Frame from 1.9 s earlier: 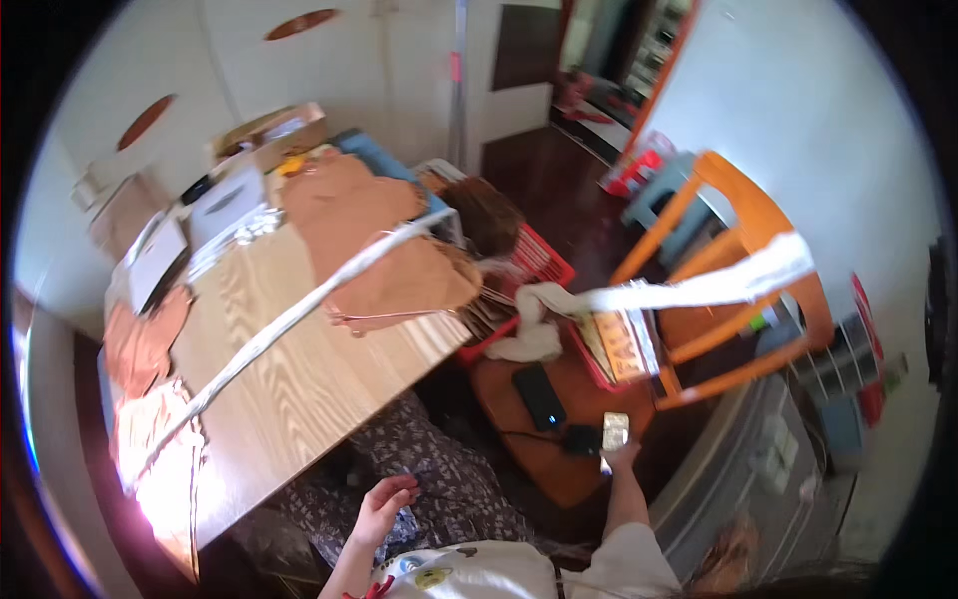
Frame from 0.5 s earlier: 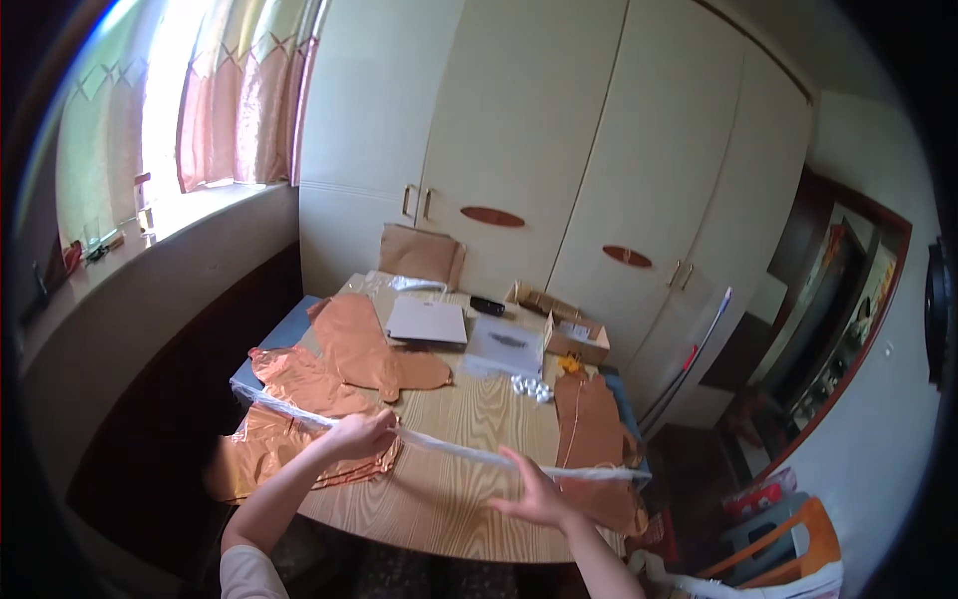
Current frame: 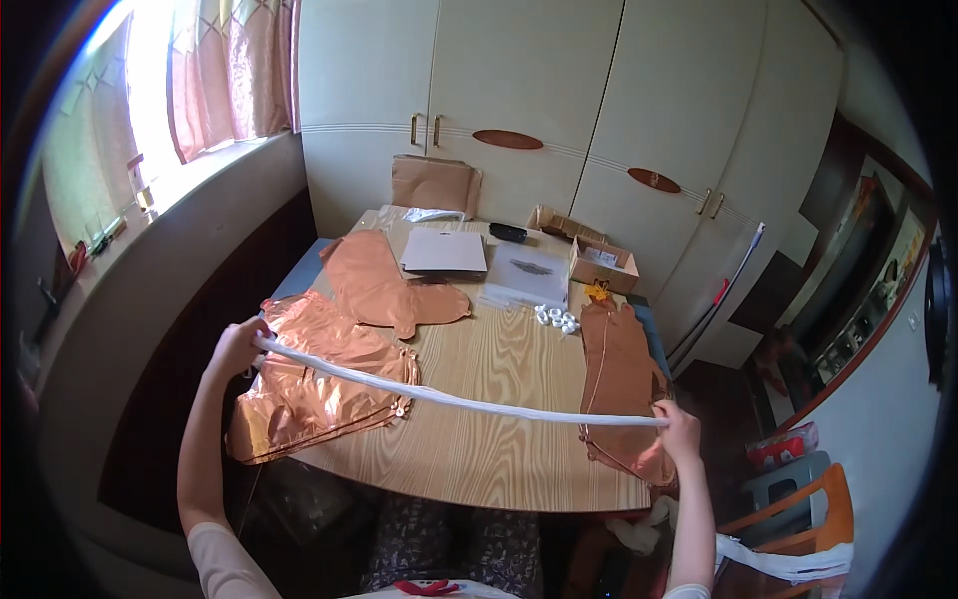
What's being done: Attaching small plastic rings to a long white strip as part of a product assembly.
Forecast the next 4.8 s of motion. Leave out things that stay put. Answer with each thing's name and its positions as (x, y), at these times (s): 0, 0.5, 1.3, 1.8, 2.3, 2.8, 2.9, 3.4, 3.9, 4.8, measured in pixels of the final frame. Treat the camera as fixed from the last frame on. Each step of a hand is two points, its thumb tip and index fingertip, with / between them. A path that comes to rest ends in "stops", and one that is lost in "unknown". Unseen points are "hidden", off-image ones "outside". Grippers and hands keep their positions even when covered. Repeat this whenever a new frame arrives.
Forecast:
long bundle of white ribbon strands: (457, 401) (472, 390) stops
left hand: (261, 343)/(265, 335) (315, 349)/(318, 328) (461, 382)/(462, 377) (462, 396)/(463, 390) (468, 395)/(467, 390) (466, 396)/(465, 391) (465, 396)/(465, 390) (467, 396)/(465, 389) (480, 393)/(478, 387) (459, 374)/(466, 373)
right hand: (659, 409)/(659, 405) (631, 405)/(626, 382) (480, 396)/(481, 393) (479, 398)/(482, 395) (482, 391)/(484, 390) (483, 392)/(484, 389) (483, 392)/(484, 388) (482, 391)/(484, 390) (486, 393)/(485, 378) (495, 377)/(488, 380)

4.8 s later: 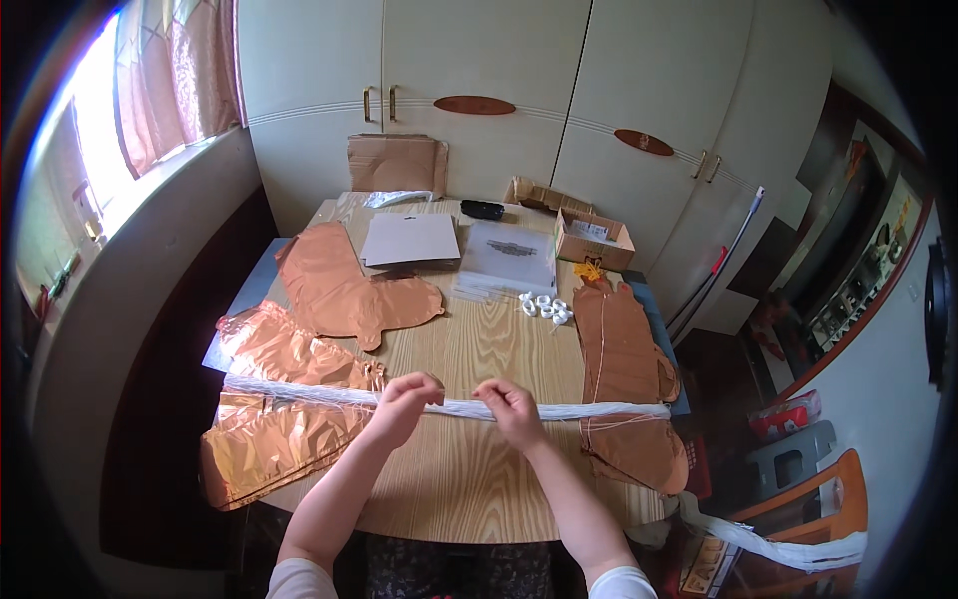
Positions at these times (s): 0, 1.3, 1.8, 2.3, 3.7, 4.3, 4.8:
white ribbon coil: (449, 398) (451, 365) (457, 402) (447, 387) (458, 387) (455, 379) (474, 412)
left hand: (436, 397)/(444, 394) (437, 399)/(451, 362) (446, 404)/(455, 395) (435, 386)/(446, 390) (447, 394)/(459, 385) (445, 394)/(458, 374) (463, 412)/(469, 410)
right hand: (481, 393)/(473, 397) (463, 412)/(460, 413) (465, 417)/(461, 414) (458, 414)/(457, 414) (463, 410)/(464, 407) (465, 404)/(468, 399) (467, 403)/(478, 399)

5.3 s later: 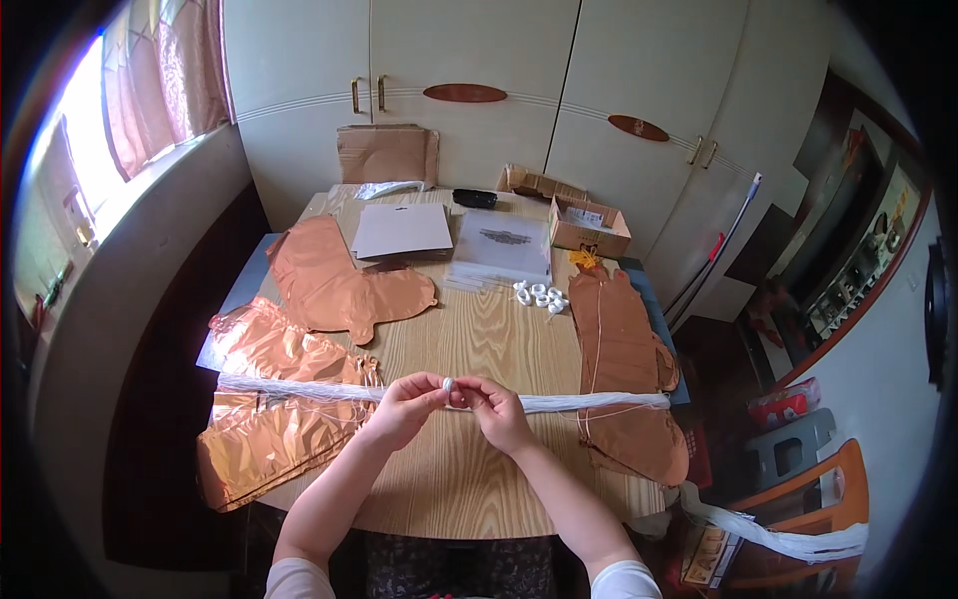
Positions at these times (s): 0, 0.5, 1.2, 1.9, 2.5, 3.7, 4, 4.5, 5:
white ribbon coil: (448, 386) (449, 392) (445, 389) (450, 390) (527, 312) stops
left hand: (440, 390)/(450, 387) (439, 393)/(447, 393) (443, 395)/(447, 386) (448, 393)/(447, 374) (441, 386)/(442, 376) (444, 408)/(443, 400) (446, 399)/(444, 394) (443, 394)/(440, 388) (458, 403)/(462, 397)
right hand: (464, 393)/(453, 384) (462, 401)/(453, 397) (462, 398)/(456, 392) (462, 393)/(459, 386) (534, 311)/(538, 308) (462, 399)/(464, 398) (467, 395)/(470, 389) (478, 385)/(481, 385) (452, 414)/(452, 390)

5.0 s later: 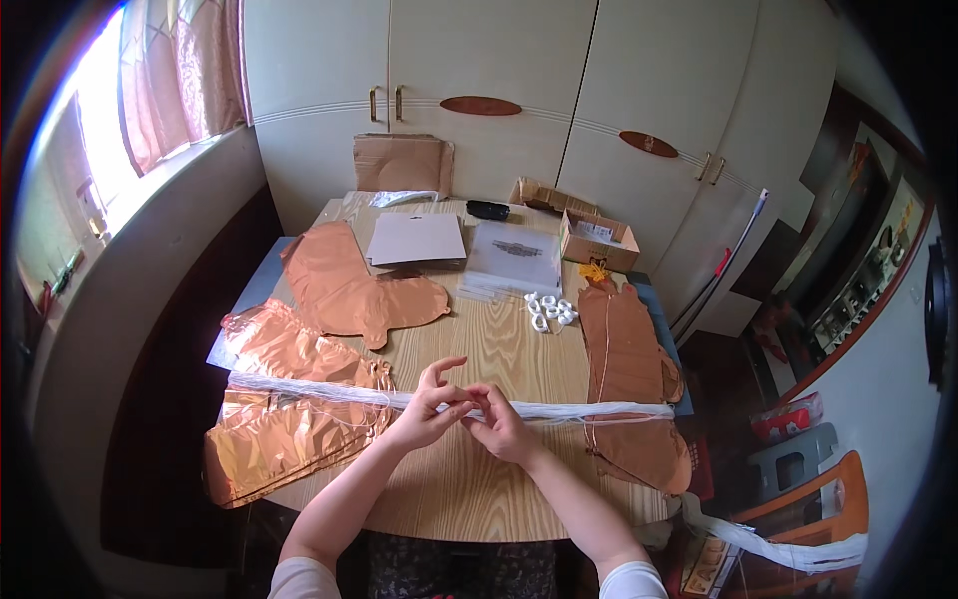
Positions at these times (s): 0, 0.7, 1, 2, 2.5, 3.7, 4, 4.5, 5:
white ribbon coil: (467, 401) (456, 378) (468, 405) (458, 389) (455, 409) (471, 411) (474, 409) (478, 404) (473, 388)
left hand: (469, 408)/(473, 402) (419, 362)/(425, 335) (460, 409)/(466, 411) (450, 382)/(462, 389) (442, 402)/(454, 406) (457, 410)/(469, 412) (463, 413)/(472, 416) (469, 414)/(477, 410) (461, 402)/(475, 386)
right hand: (463, 419)/(463, 395) (486, 395)/(480, 405) (495, 390)/(488, 397) (466, 421)/(463, 419) (469, 413)/(465, 416) (477, 402)/(476, 400) (482, 400)/(482, 399) (481, 400)/(486, 400) (474, 409)/(479, 408)

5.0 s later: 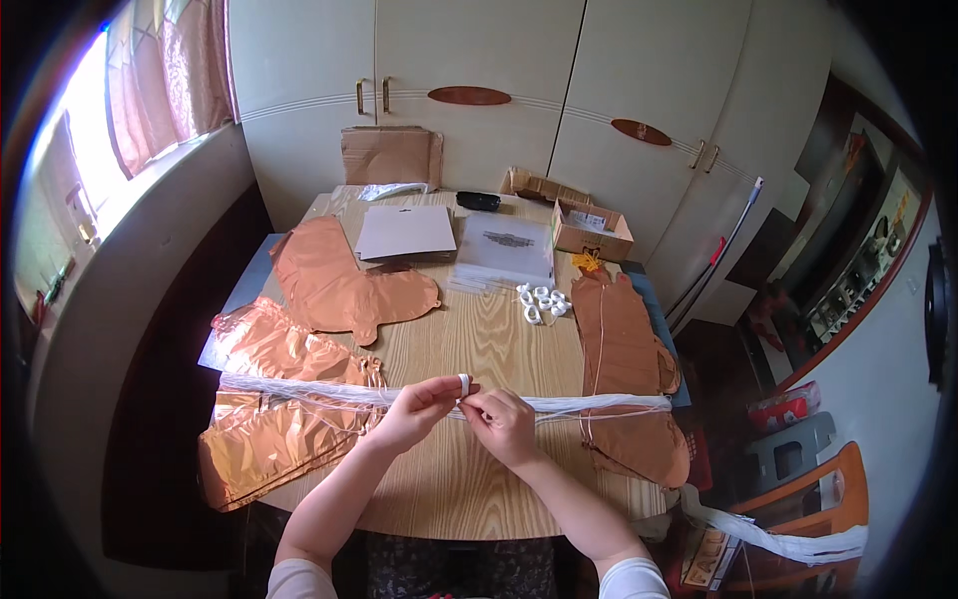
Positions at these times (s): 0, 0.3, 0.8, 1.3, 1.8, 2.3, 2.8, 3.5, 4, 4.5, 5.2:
white ribbon coil: (464, 385) (468, 395) (455, 406) (456, 421) (524, 352) (544, 317) stops
white ribbon coil: hidden hidden hidden hidden hidden hidden hidden hidden (452, 401) (460, 398) (428, 385)
left hand: (453, 398)/(467, 381) (461, 408)/(468, 395) (458, 408)/(465, 405) (456, 426)/(452, 410) (440, 388)/(439, 383) (446, 400)/(448, 391) (439, 389)/(442, 380) (435, 416)/(435, 410) (448, 402)/(446, 394) (457, 402)/(458, 402) (406, 360)/(414, 365)
right hand: (466, 405)/(472, 404) (467, 404)/(480, 403) (470, 416)/(461, 403) (471, 427)/(468, 422) (533, 352)/(533, 353) (553, 316)/(555, 323) (553, 317)/(550, 314) (460, 412)/(465, 412) (464, 406)/(467, 400) (468, 406)/(466, 400) (481, 379)/(475, 384)

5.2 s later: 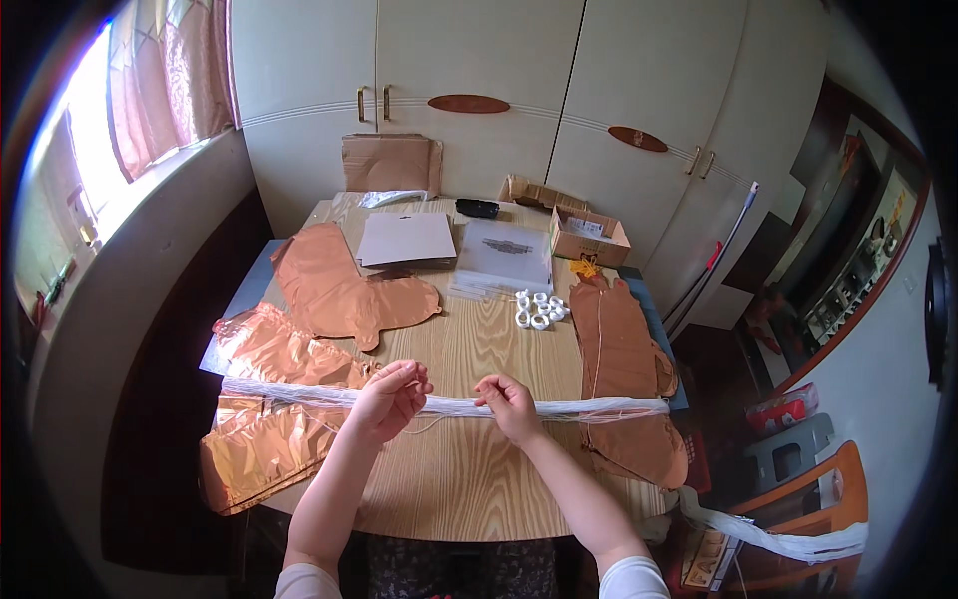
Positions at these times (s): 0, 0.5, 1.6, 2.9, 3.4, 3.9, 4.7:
white ribbon coil: (430, 389) (432, 376) (456, 382) (457, 410) (453, 396) stops
left hand: (409, 364)/(416, 369) (419, 369)/(434, 358) (448, 390)/(456, 388) (452, 408)/(454, 413) (442, 397)/(457, 395) (450, 396)/(465, 383) (449, 398)/(461, 383)
right hand: (482, 383)/(476, 388) (457, 421)/(454, 421) (456, 421)/(456, 416) (475, 404)/(473, 400) (458, 417)/(459, 412) (463, 412)/(465, 407) (464, 408)/(466, 402)

